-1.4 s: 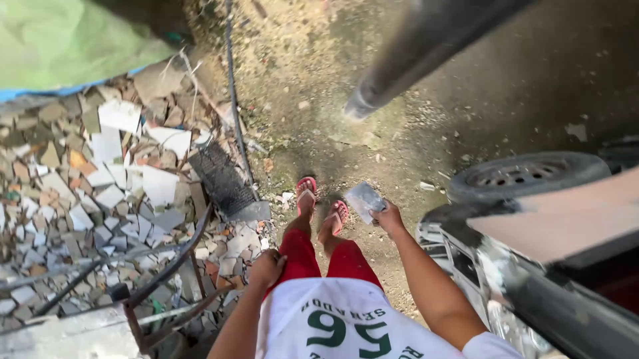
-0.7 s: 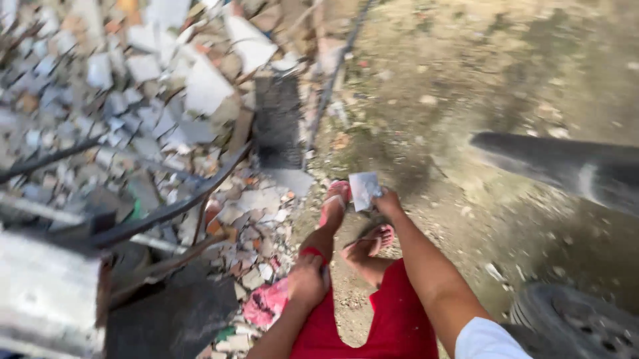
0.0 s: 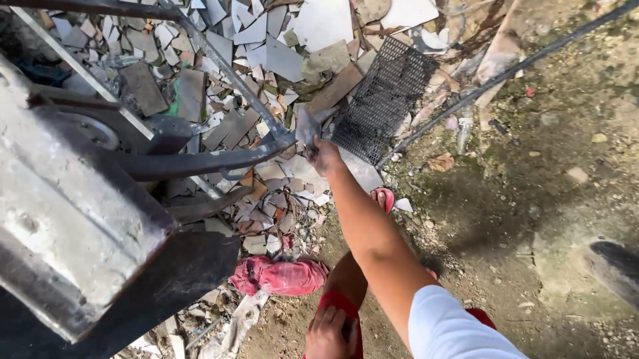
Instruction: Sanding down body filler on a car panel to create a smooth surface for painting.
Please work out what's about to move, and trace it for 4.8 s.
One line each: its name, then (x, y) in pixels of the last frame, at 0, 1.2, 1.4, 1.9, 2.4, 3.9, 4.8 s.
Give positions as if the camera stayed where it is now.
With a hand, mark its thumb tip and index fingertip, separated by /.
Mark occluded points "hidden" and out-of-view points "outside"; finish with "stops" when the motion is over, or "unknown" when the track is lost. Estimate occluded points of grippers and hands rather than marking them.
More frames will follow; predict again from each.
small metal putty scraper with orange-stained corner: (307, 128) (291, 166) (315, 182) (384, 245) hidden hidden outside
left hand: (355, 319)/(344, 320) (365, 312)/(356, 311) (367, 311)/(362, 301) (364, 312)/(357, 301) outside unknown
right hand: (314, 137)/(310, 139) (297, 176)/(295, 178) (323, 179)/(320, 194) (392, 254)/(392, 246) outside unknown

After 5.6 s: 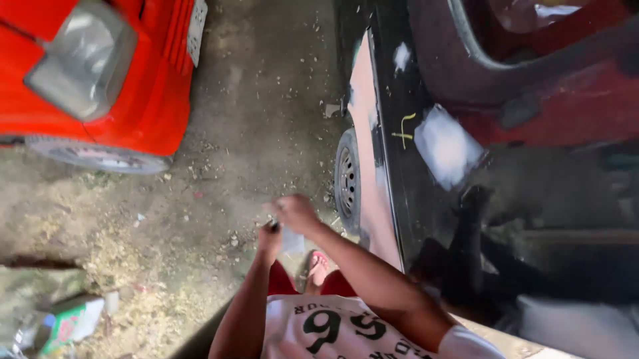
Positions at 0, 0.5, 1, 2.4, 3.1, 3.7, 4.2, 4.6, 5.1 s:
small metal putty scraper with orange-stained corner: (292, 239) (288, 141) (306, 142) (365, 276) (313, 219) outside (475, 341) (541, 249) (562, 229)
left hand: (284, 220)/(281, 229) (288, 132)/(289, 131) (309, 125)/(297, 127) unknown
right hand: (267, 207)/(276, 218) (303, 127)/(307, 138) (317, 140)/(314, 146) (359, 276)/(370, 282) (356, 324)/(356, 318) outside outside (586, 334)/(588, 331) outside

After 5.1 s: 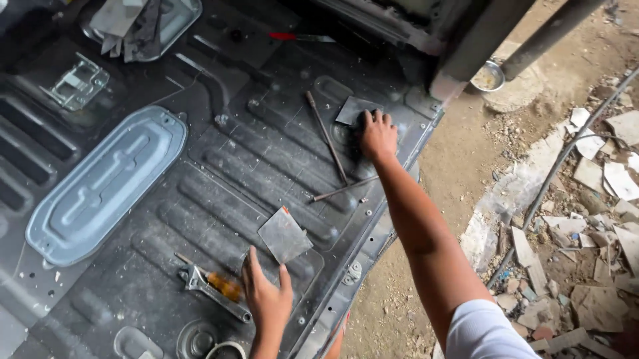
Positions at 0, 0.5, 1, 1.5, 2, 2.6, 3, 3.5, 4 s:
large metal putty scraper: (356, 113) (338, 234) outside outside outside outside outside outside outside
crumpled dark gray rag: (371, 128) (363, 291) outside outside outside outside outside outside outside
left hand: (283, 270)/(256, 250) outside outside outside outside outside outside outside outside
right hand: (360, 134)/(368, 112) (359, 270)/(348, 264) outside outside outside outside outside outside outside

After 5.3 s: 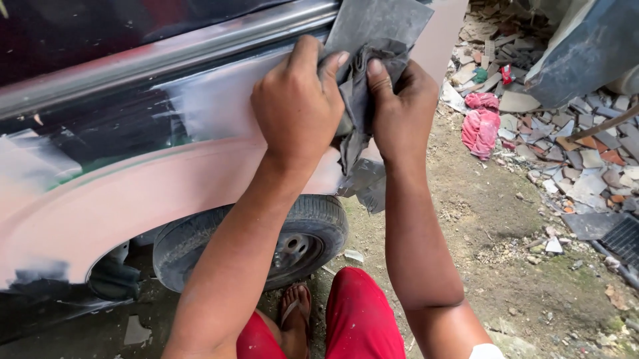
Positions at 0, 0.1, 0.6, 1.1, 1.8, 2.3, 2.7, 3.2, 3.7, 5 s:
large metal putty scraper: (377, 35) (380, 28) (380, 17) (382, 18) (375, 23) (374, 23) (364, 24) (361, 19) (360, 22) (351, 17)
crumpled dark gray rag: (363, 95) (366, 90) (367, 88) (376, 91) (366, 69) (365, 66) (358, 77) (356, 81) (352, 76) (348, 77)
left hand: (344, 50)/(318, 65) (344, 47)/(317, 63) (339, 40)/(322, 57) (354, 39)/(326, 65) (346, 38)/(323, 59) (339, 38)/(321, 56) (333, 35)/(311, 55) (334, 34)/(311, 53) (327, 38)/(310, 61) (319, 38)/(303, 62)
right hand: (372, 59)/(371, 74) (373, 56)/(371, 68) (382, 46)/(375, 56) (390, 28)/(385, 44) (384, 35)/(373, 65) (379, 36)/(368, 67) (372, 38)/(359, 61) (366, 36)/(352, 55) (364, 39)/(353, 58) (359, 35)/(355, 64)

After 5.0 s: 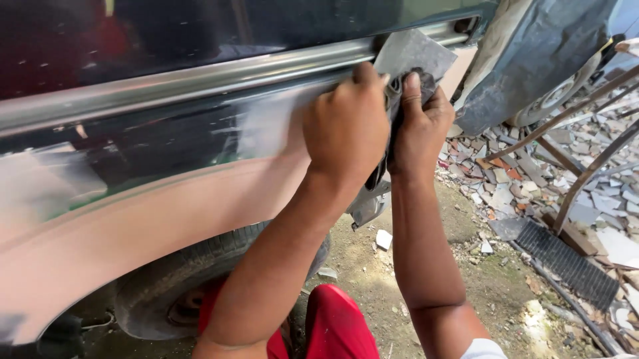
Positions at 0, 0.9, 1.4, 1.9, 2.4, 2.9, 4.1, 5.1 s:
large metal putty scraper: (412, 62) (403, 68) (403, 67) (394, 68) (396, 69) (396, 67) (376, 71) (387, 76)
crumpled dark gray rag: (397, 110) (387, 111) (388, 117) (390, 100) (379, 117) (382, 112) (368, 126) (383, 127)
left hand: (384, 76)/(365, 94) (368, 80)/(354, 98) (378, 80)/(357, 95) (355, 81)/(339, 100) (365, 88)/(343, 108) (364, 73)/(344, 98) (354, 88)/(334, 101) (356, 92)/(345, 106)
right hand: (412, 77)/(406, 99) (401, 83)/(395, 103) (412, 78)/(399, 97) (401, 83)/(393, 102) (397, 81)/(393, 101) (405, 68)/(388, 79) (391, 78)/(378, 98) (405, 104)/(392, 105)

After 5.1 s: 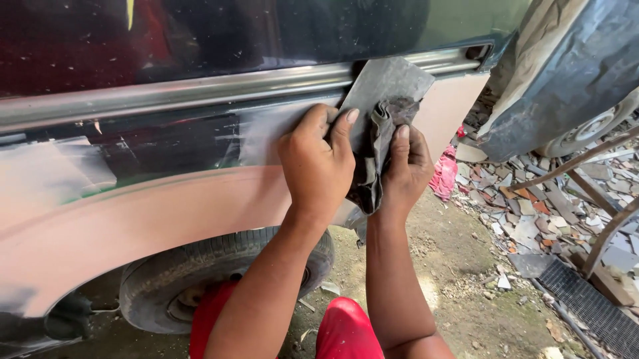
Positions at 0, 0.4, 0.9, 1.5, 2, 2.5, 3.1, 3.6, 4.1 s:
large metal putty scraper: (384, 95) (385, 88) (398, 87) (393, 94) (387, 93) (385, 89) (381, 86) (368, 97) (375, 103)
crumpled dark gray rag: (380, 145) (384, 124) (388, 116) (385, 120) (379, 117) (380, 122) (399, 106) (402, 116) (418, 122)
left hand: (351, 109)/(340, 122) (357, 102)/(342, 120) (368, 100)/(350, 125) (362, 103)/(346, 125) (354, 108)/(338, 122) (361, 100)/(338, 120) (341, 107)/(332, 125) (315, 122)/(326, 129) (318, 101)/(317, 133)
right hand: (403, 124)/(391, 124) (415, 91)/(402, 104) (426, 91)/(408, 110) (420, 95)/(403, 116) (414, 90)/(400, 113) (413, 88)/(401, 107) (417, 91)/(402, 102) (416, 96)/(397, 103) (416, 99)/(428, 108)

